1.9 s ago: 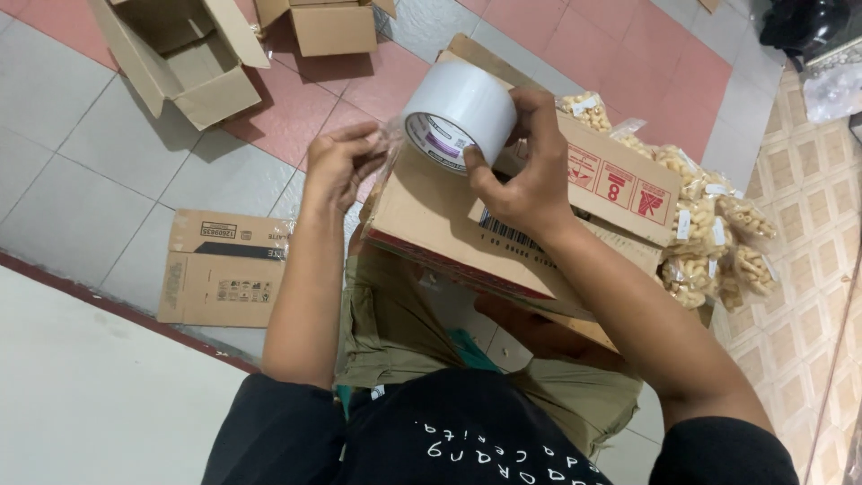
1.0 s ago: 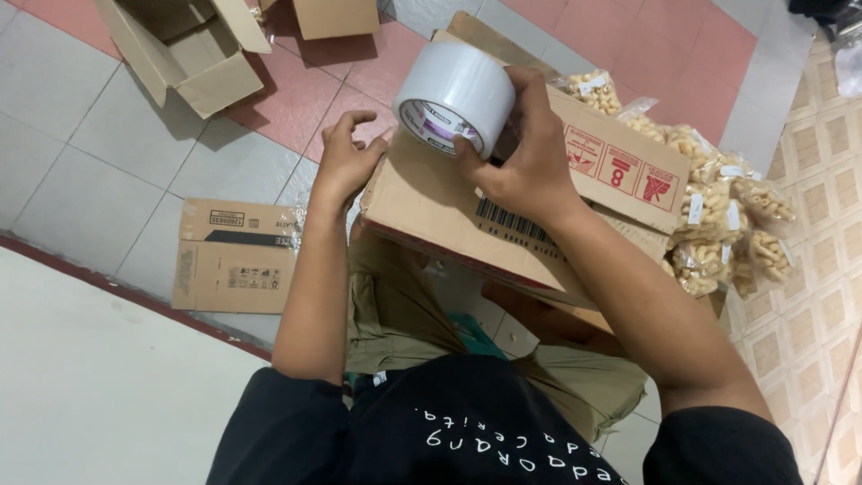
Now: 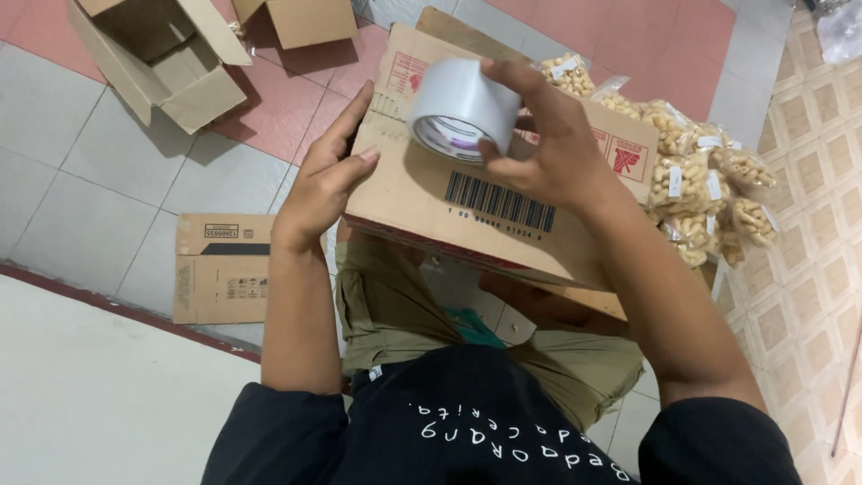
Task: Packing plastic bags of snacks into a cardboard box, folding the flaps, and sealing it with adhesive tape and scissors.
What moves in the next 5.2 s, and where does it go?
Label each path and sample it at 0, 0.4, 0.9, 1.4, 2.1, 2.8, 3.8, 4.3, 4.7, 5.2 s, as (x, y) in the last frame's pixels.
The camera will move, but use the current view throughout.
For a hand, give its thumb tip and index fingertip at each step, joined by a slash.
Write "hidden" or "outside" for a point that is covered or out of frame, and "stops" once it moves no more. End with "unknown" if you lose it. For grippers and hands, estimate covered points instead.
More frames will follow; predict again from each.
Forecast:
cardboard box with barcode and red symbols: (492, 162) (504, 163) (510, 170) (503, 172) (502, 161) (505, 165) (519, 170) (535, 176) stops
roll of clear tape: (465, 110) (497, 123) (541, 149) (563, 156) (613, 174) (631, 185) (706, 218) (744, 245) (747, 261) (741, 258)
left hand: (374, 154)/(369, 86) (377, 149)/(378, 79) (410, 141)/(403, 83) (442, 176)/(452, 106) (453, 175)/(480, 114) (486, 182)/(506, 134) (513, 187)/(515, 128) (528, 189)/(534, 132) (524, 187)/(528, 131) (526, 190)/(535, 134)
right hand: (481, 148)/(488, 75) (486, 164)/(521, 90) (526, 166)/(534, 95) (523, 183)/(572, 119) (568, 197)/(616, 142) (596, 195)/(649, 146) (670, 223)/(718, 194) (716, 247)/(739, 204) (709, 256)/(737, 219) (706, 256)/(724, 216)

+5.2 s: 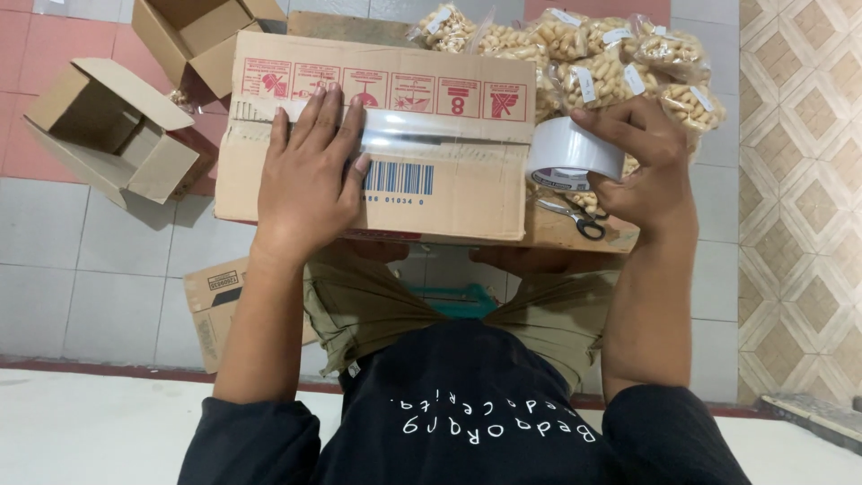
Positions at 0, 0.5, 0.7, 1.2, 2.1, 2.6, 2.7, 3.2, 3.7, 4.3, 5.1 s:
roll of clear tape: (576, 154) (578, 152) (581, 153) (591, 146) (553, 169) (550, 171) (558, 168) stops
black-handled scissors: (574, 217) (574, 217) (574, 217) (574, 217) (574, 217) (574, 217) (574, 217) (574, 217) (582, 217) (580, 224) (595, 254)
left hand: (368, 157)/(360, 99) (529, 185)/(516, 116) (537, 186)/(518, 114) (535, 189)/(519, 115) (532, 197)/(534, 130) (537, 205)/(538, 128) (540, 205)/(536, 129) (537, 207)/(537, 131) (540, 207)/(533, 132) (581, 300)/(599, 278) (571, 256)/(525, 205)
right hand: (596, 160)/(580, 113) (582, 167)/(624, 127) (605, 168)/(612, 128) (618, 151)/(616, 122) (565, 181)/(570, 153) (552, 201)/(560, 150) (544, 206)/(565, 150) (515, 205)/(536, 146) (604, 224)/(601, 202) (590, 245)/(603, 214) (593, 270)/(600, 243)

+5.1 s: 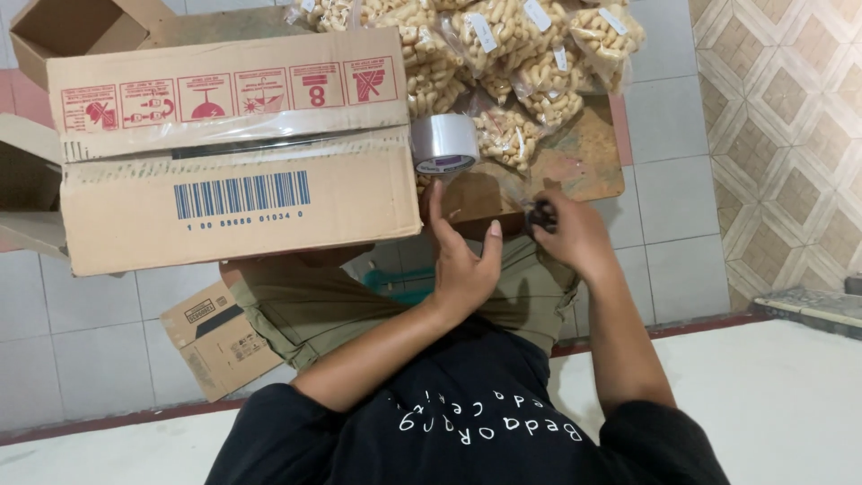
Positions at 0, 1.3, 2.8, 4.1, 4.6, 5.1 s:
roll of clear tape: (444, 143) (466, 140) (453, 151) (469, 143) (468, 156) (486, 193)
black-handled scissors: (536, 212) (491, 125) (455, 200) (449, 171) (465, 170) (563, 185)
left hand: (496, 227)/(436, 184) (495, 188)/(435, 151) (493, 191)/(438, 162) (503, 195)/(439, 148) (504, 212)/(460, 157) (495, 242)/(461, 187)
right hand: (535, 230)/(538, 200) (481, 156)/(489, 103) (473, 235)/(500, 212) (463, 197)/(483, 180) (477, 201)/(496, 176) (563, 207)/(576, 190)

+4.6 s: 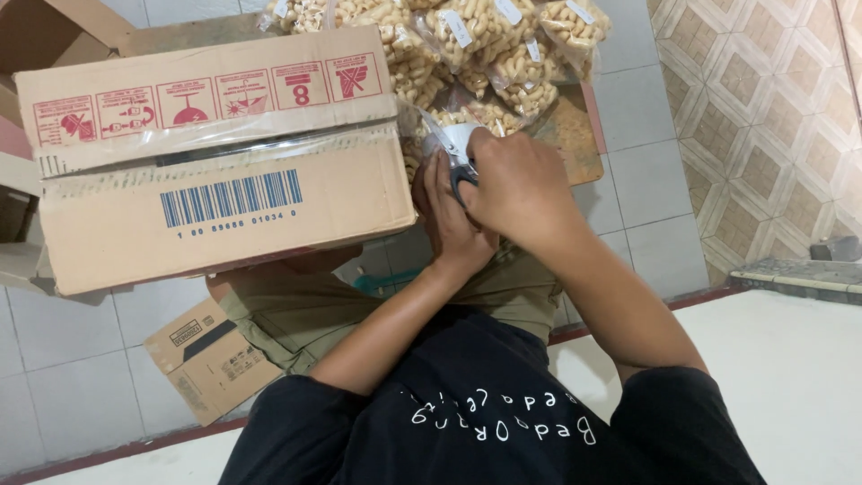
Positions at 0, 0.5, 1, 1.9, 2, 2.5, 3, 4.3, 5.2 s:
roll of clear tape: (455, 145) (476, 178) (495, 191) (533, 209) (529, 212) (536, 220) (533, 225) (533, 237) (613, 171)
black-handled scissors: (454, 158) (546, 169) (517, 172) (472, 176) stops
left hand: (492, 201)/(445, 150) (487, 229)/(450, 178) (502, 246)/(468, 188) (495, 232)/(466, 178) (494, 226)/(465, 181) (490, 205)/(472, 184) (504, 193)/(506, 181) (500, 207)/(507, 213) (590, 124)/(586, 131)
right hand: (466, 191)/(482, 165) (548, 193)/(559, 175) (494, 183)/(493, 177) (563, 203)/(562, 219) (558, 208)/(559, 224) (560, 224)/(568, 233) (553, 228)/(565, 236) (538, 235)/(561, 250) (618, 155)/(633, 187)

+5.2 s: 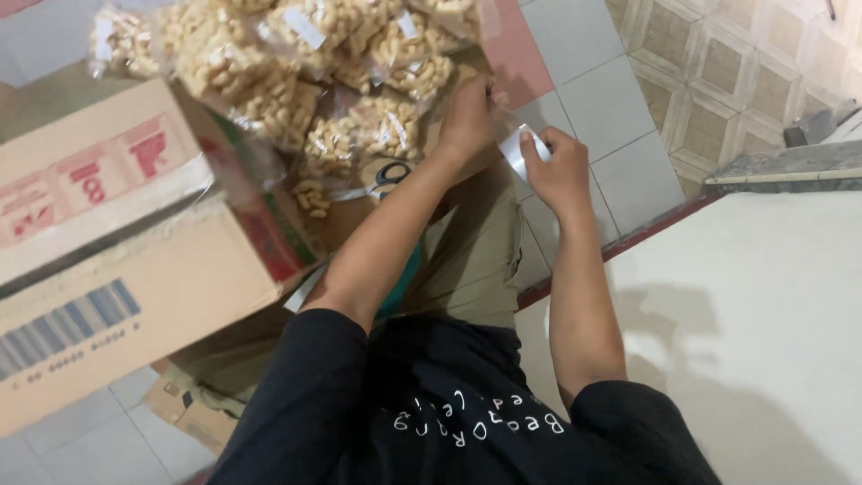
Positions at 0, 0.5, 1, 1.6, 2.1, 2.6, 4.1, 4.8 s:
cardboard box with barcode and red symbols: (114, 256) (114, 256) (114, 256) (114, 256) (114, 256) (114, 256) (113, 233) (97, 309)
roll of clear tape: (524, 151) (526, 131) (526, 132) (526, 131) (526, 125) (517, 126) stops
left hand: (494, 97)/(492, 106) (485, 100)/(487, 92) (476, 103)/(484, 95) (481, 141)/(488, 106) (420, 277)/(435, 257) outside outside outside
right hand: (525, 132)/(549, 163) (528, 115)/(535, 126) (530, 119)/(539, 123) (535, 110)/(545, 108) (535, 124)/(556, 111) (127, 257)/(94, 140) (210, 203)/(209, 108) (242, 308)/(196, 168)

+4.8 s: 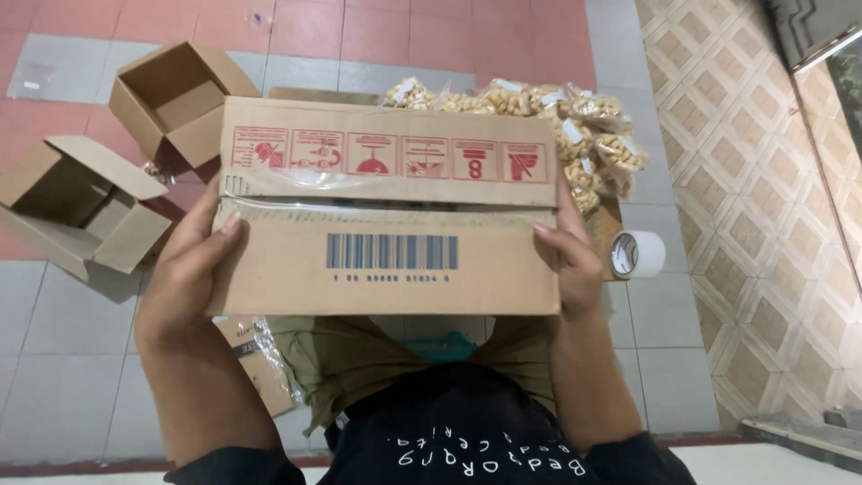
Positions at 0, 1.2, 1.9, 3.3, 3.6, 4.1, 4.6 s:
cardboard box with barcode and red symbols: (388, 206) outside (752, 278) (631, 309) stops
left hand: (238, 219)/(257, 157) (846, 72)/outside (800, 194)/(775, 178) (758, 237)/(746, 221) (711, 194)/(706, 169) (463, 168)/(456, 145) (326, 194)/(317, 174)
right hand: (541, 228)/(543, 153) outside (813, 355)/outside (749, 233)/(774, 230) (714, 213)/(747, 195) (538, 167)/(553, 133) (394, 171)/(393, 139)

